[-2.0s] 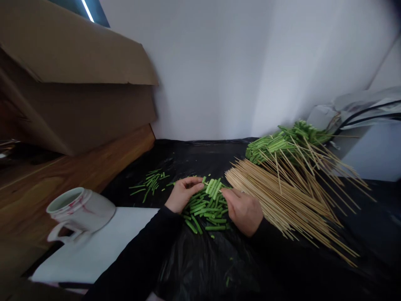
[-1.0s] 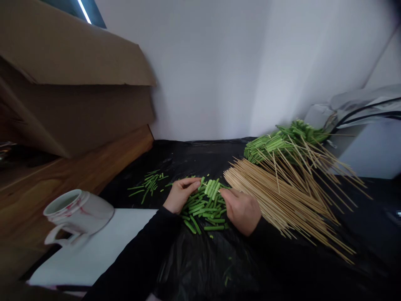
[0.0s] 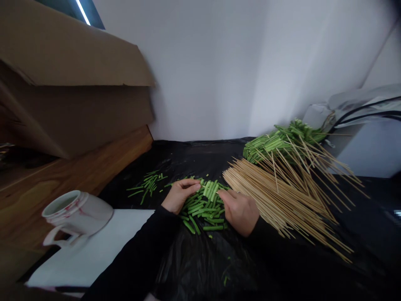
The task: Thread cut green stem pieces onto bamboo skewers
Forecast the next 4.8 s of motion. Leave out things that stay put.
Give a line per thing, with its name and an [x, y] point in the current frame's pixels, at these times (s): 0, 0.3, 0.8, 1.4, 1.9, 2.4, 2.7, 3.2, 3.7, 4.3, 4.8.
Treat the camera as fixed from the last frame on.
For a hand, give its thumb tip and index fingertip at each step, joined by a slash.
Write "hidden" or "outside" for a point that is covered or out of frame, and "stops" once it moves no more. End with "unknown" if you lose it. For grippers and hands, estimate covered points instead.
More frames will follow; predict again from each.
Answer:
bamboo skewer with green stem pieces: [214, 191] [214, 192] [213, 193] [213, 193] [211, 182] [213, 180] [212, 181] [210, 182] [208, 188] stops
green stem piece: [201, 183] [202, 184] [202, 185] [203, 187] [199, 176] [202, 174] [201, 175] [198, 176] hidden hidden hidden
green stem piece: hidden hidden hidden hidden hidden hidden [189, 193] [190, 184] hidden hidden hidden
left hand: [202, 186]/[201, 183] [202, 187]/[200, 184] [203, 189]/[202, 186] [204, 190]/[203, 187] [193, 176]/[193, 178] [197, 197]/[193, 197] [197, 194]/[195, 195] [194, 178]/[194, 178] [204, 186]/[200, 188] [204, 187]/[205, 185] [199, 183]/[197, 187]
right hand: [226, 199]/[218, 195] [226, 199]/[218, 195] [225, 199]/[217, 197] [224, 199]/[216, 197] [228, 192]/[223, 192] [229, 190]/[224, 190] [228, 191]/[223, 192] [226, 192]/[220, 193] [220, 197]/[214, 198] [219, 197]/[211, 195] [219, 199]/[210, 198]

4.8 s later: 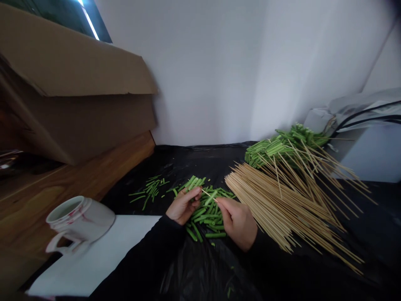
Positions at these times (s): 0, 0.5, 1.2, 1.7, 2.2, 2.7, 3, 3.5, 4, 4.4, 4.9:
left hand: [202, 189]/[200, 193] [201, 189]/[197, 190] [207, 194]/[205, 193] [198, 185]/[197, 186] [200, 187]/[196, 192] [202, 189]/[203, 185] [200, 186]/[198, 191] [194, 182]/[197, 180] [204, 187]/[203, 194] [207, 190]/[205, 195] [189, 178]/[194, 177]
right hand: [221, 205]/[213, 204] [219, 203]/[213, 209] [217, 205]/[211, 210] [219, 203]/[213, 207] [219, 204]/[211, 206] [219, 202]/[212, 203] [218, 203]/[215, 211] [220, 201]/[217, 209] [218, 204]/[218, 213] [219, 204]/[218, 213] [223, 199]/[223, 209]

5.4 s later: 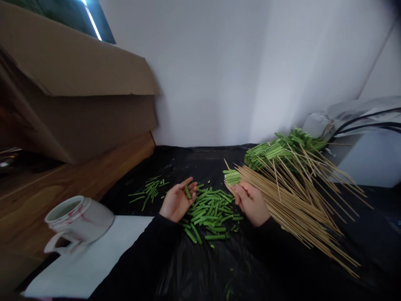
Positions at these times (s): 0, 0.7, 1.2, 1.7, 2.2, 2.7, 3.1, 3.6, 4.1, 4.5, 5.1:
bamboo skewer with green stem pieces: [232, 177] [213, 195] [213, 198] [213, 198] stops
green stem piece: [187, 192] [187, 184] [190, 183] [193, 184] [194, 184] [194, 184] [194, 184] [196, 185] stops
left hand: [186, 185]/[192, 179] [187, 182]/[189, 178] [191, 185]/[192, 177] [192, 186]/[194, 179] [193, 186]/[194, 180] [194, 186]/[194, 181] [195, 186]/[194, 182] [195, 186]/[195, 184] [195, 186]/[197, 185] stops
right hand: [234, 186]/[231, 192] [222, 201]/[221, 210] [221, 203]/[220, 209] [222, 204]/[220, 209] [222, 204]/[220, 210] [222, 204]/[220, 210] [222, 205]/[220, 211] [221, 206]/[220, 211] [221, 207]/[219, 213] stops

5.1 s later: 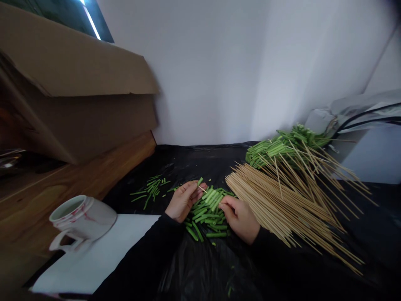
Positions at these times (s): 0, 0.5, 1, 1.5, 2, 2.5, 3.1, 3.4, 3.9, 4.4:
bamboo skewer with green stem pieces: [212, 198] [213, 198] [213, 197] [218, 188] [217, 190] [220, 187] [217, 190] [216, 193] stops
green stem piece: [199, 183] [200, 183] [207, 193] [211, 182] [210, 184] [213, 181] [211, 184] [208, 187] stops
green stem piece: hidden hidden hidden hidden hidden hidden hidden hidden [193, 188] [196, 181]
left hand: [198, 184]/[199, 184] [201, 185]/[201, 186] [207, 190]/[204, 191] [198, 188]/[197, 187] [195, 199]/[195, 198] [203, 196]/[204, 195] [202, 197]/[201, 197] [199, 193]/[200, 194] [199, 192]/[202, 189] [195, 185]/[196, 176]
right hand: [221, 205]/[222, 213] [221, 205]/[223, 214] [220, 204]/[221, 213] [228, 196]/[225, 202] [227, 198]/[225, 204] [230, 195]/[228, 200] [228, 197]/[227, 203] [228, 198]/[228, 206] stops

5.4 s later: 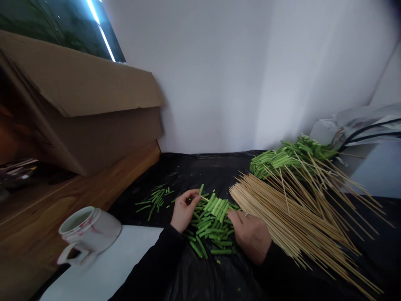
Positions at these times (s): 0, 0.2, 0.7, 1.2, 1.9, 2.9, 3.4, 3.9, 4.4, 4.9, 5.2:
left hand: [201, 196]/[200, 192] [203, 197]/[202, 193] [200, 196]/[201, 193] [200, 196]/[202, 195] [200, 196]/[200, 194] [201, 197]/[201, 195] [201, 196]/[202, 196] [201, 198]/[201, 197] [203, 199]/[203, 200] stops
right hand: [235, 219]/[228, 215] [238, 218]/[230, 216] [235, 216]/[230, 219] [234, 216]/[230, 218] [234, 217]/[229, 218] [234, 217]/[230, 220] [235, 217]/[230, 219] [234, 218]/[230, 222] [235, 219]/[230, 223] stops

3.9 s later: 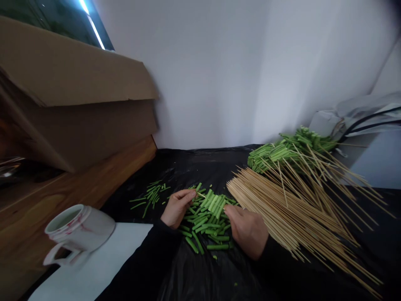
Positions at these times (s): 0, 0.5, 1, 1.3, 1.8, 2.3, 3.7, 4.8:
bamboo skewer with green stem pieces: [215, 203] [216, 203] [215, 204] [216, 205] [216, 205] [216, 206] [216, 205] [214, 185]
green stem piece: [207, 198] [208, 199] [207, 200] [208, 200] [208, 200] [208, 201] [209, 200] [207, 179]
green stem piece: [198, 188] [199, 189] [199, 189] [200, 190] [200, 191] [201, 191] [205, 196] [204, 176]
left hand: [197, 193]/[197, 192] [199, 194]/[199, 195] [199, 195]/[199, 194] [200, 195]/[200, 195] [200, 196]/[200, 197] [201, 196]/[201, 197] [207, 203]/[204, 202] [217, 229]/[215, 224]
right hand: [231, 213]/[227, 217] [233, 214]/[228, 218] [231, 214]/[228, 219] [231, 215]/[228, 221] [232, 215]/[229, 221] [232, 214]/[229, 221] [229, 215]/[227, 221] [236, 203]/[231, 203]

